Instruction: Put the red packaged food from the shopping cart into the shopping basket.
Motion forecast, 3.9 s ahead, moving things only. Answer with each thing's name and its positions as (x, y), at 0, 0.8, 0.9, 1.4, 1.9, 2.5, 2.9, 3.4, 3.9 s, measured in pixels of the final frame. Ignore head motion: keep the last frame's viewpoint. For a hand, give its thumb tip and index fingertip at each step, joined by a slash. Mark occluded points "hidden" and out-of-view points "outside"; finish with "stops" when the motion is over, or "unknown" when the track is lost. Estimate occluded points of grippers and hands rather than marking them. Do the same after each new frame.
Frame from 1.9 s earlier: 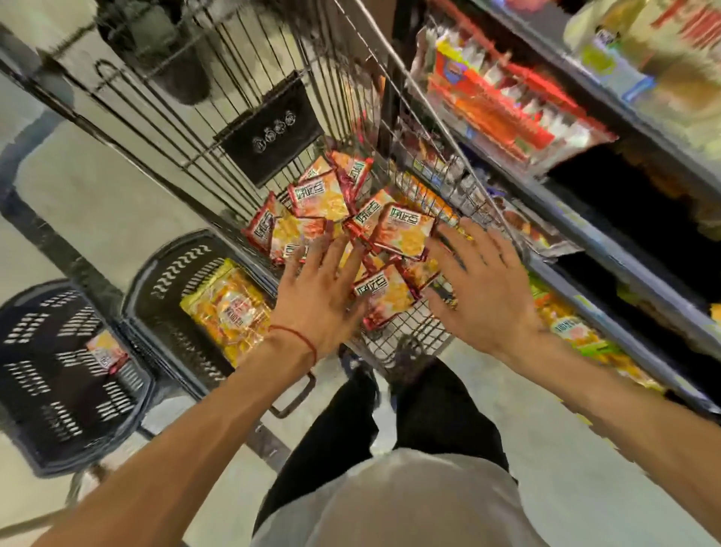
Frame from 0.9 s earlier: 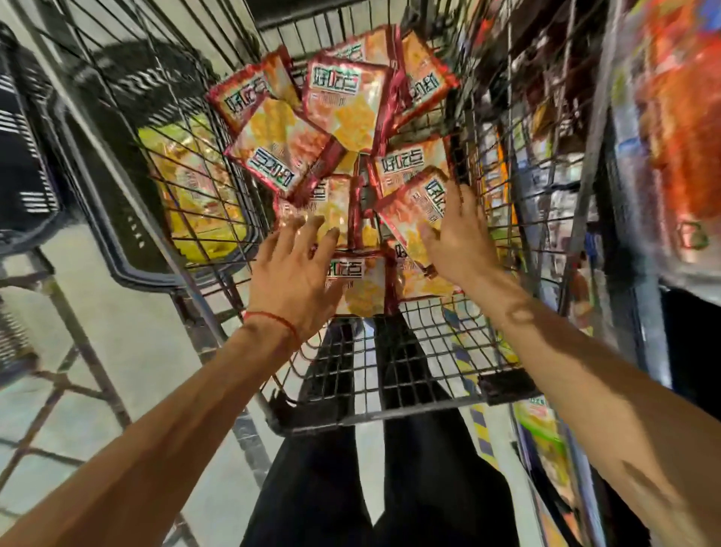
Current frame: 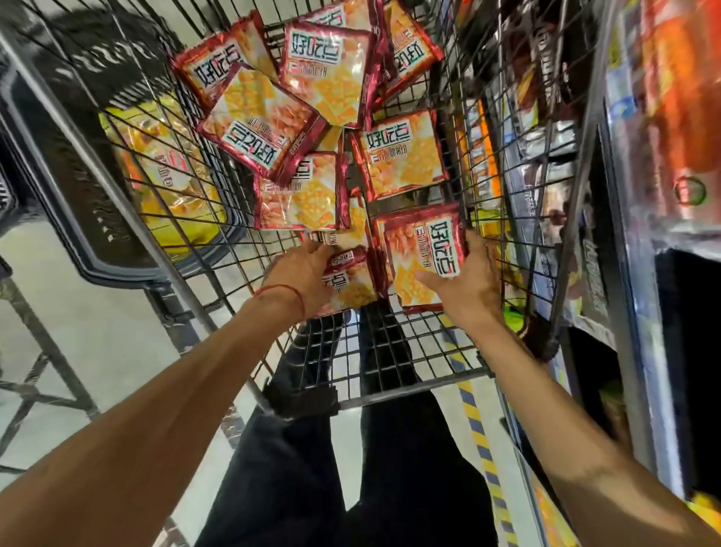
dark red biscuit packet: (421, 254) (458, 307) (459, 328) outside outside outside outside outside outside
dark red biscuit packet: (344, 282) (322, 303) (309, 331) (167, 543) outside outside outside outside outside
left hand: (332, 289)/(333, 247) (299, 310)/(279, 291) (271, 345)/(258, 312) outside outside outside outside outside outside
right hand: (410, 273)/(452, 239) (488, 303)/(511, 259) (489, 319)/(529, 260) outside/(306, 505) outside outside outside outside outside

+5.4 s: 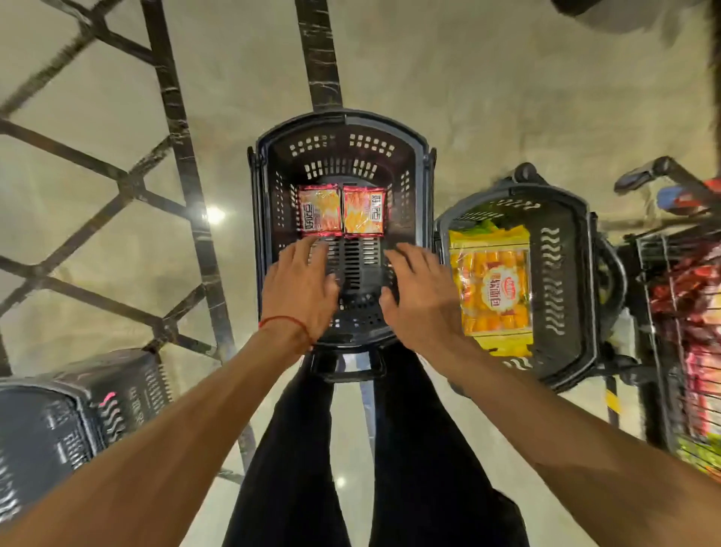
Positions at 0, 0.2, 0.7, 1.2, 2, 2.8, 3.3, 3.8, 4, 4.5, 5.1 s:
left hand: (334, 273)/(324, 240) (333, 306)/(325, 260) (383, 446)/(382, 372) outside outside outside outside outside outside outside outside
right hand: (386, 290)/(393, 253) (397, 326)/(413, 275) (469, 481)/(522, 412) outside outside outside outside outside outside outside outside

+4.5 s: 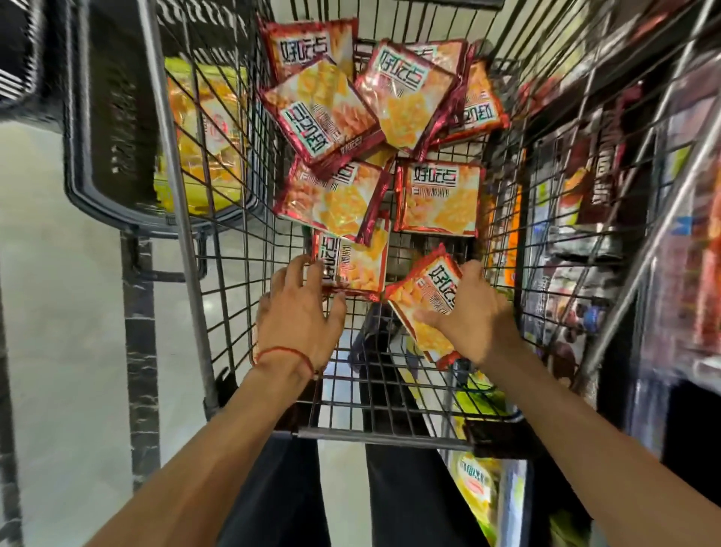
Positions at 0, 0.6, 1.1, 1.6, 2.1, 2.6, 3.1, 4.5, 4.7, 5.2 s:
orange-red biscuit packet: (434, 305) (449, 288) (478, 363) outside outside outside outside (112, 103) (91, 89) (92, 93)
orange-red biscuit packet: (350, 257) (357, 269) (304, 364) outside outside outside outside (76, 100) (55, 84) (59, 88)
left hand: (340, 292)/(321, 263) (372, 267)/(338, 280) (315, 388)/(245, 360) outside outside outside outside (52, 95)/(49, 93) (35, 83)/(35, 80) outside
right hand: (413, 313)/(460, 279) (445, 279)/(502, 254) (475, 346)/(560, 270) outside/(167, 512) outside outside outside (108, 102)/(138, 101) (82, 101)/(114, 87) outside

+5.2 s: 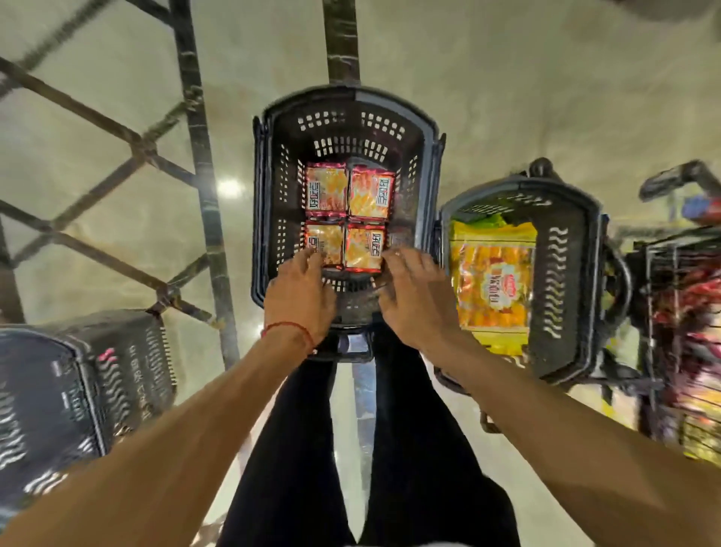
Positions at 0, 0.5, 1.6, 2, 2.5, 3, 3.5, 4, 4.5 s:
left hand: (328, 286)/(319, 254) (392, 365)/(372, 296) outside outside outside outside outside outside outside
right hand: (384, 290)/(389, 251) (458, 367)/(485, 289) outside outside outside outside outside outside outside

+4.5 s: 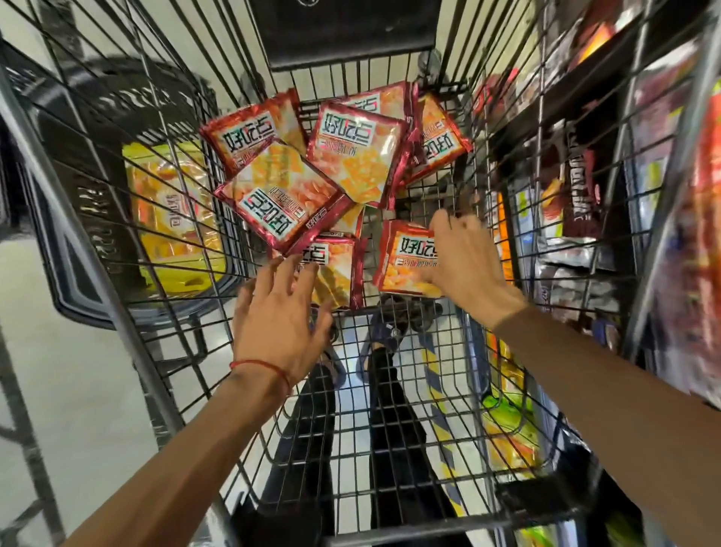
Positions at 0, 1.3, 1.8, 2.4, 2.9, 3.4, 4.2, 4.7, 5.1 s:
orange-red biscuit packet: (412, 261) (424, 276) (435, 294) (463, 424) outside outside outside outside outside
dark red biscuit packet: (327, 271) (335, 271) (340, 301) (277, 460) outside outside outside outside outside
left hand: (328, 297)/(311, 261) (324, 297)/(313, 247) (355, 293)/(309, 273) (187, 476)/(214, 420) outside outside outside outside outside
right hand: (407, 279)/(437, 232) (435, 260)/(443, 254) (452, 277)/(452, 269) (521, 430)/(537, 352) outside outside outside outside outside

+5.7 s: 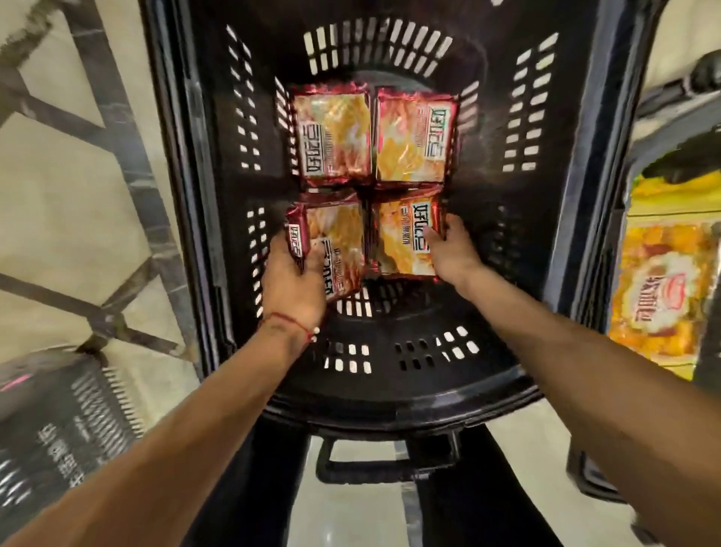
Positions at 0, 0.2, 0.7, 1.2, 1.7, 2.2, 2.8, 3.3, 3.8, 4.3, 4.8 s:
dark red biscuit packet: (328, 245) (329, 242) (341, 200) (335, 133) (329, 139) stops
left hand: (316, 245)/(306, 231) (316, 244)/(293, 232) (318, 189)/(314, 178) (310, 113)/(296, 112) (371, 186)/(342, 119) unknown
right hand: (425, 227)/(429, 221) (422, 234)/(424, 227) (425, 210)/(439, 162) (421, 169)/(433, 121) (492, 214)/(510, 140) unknown

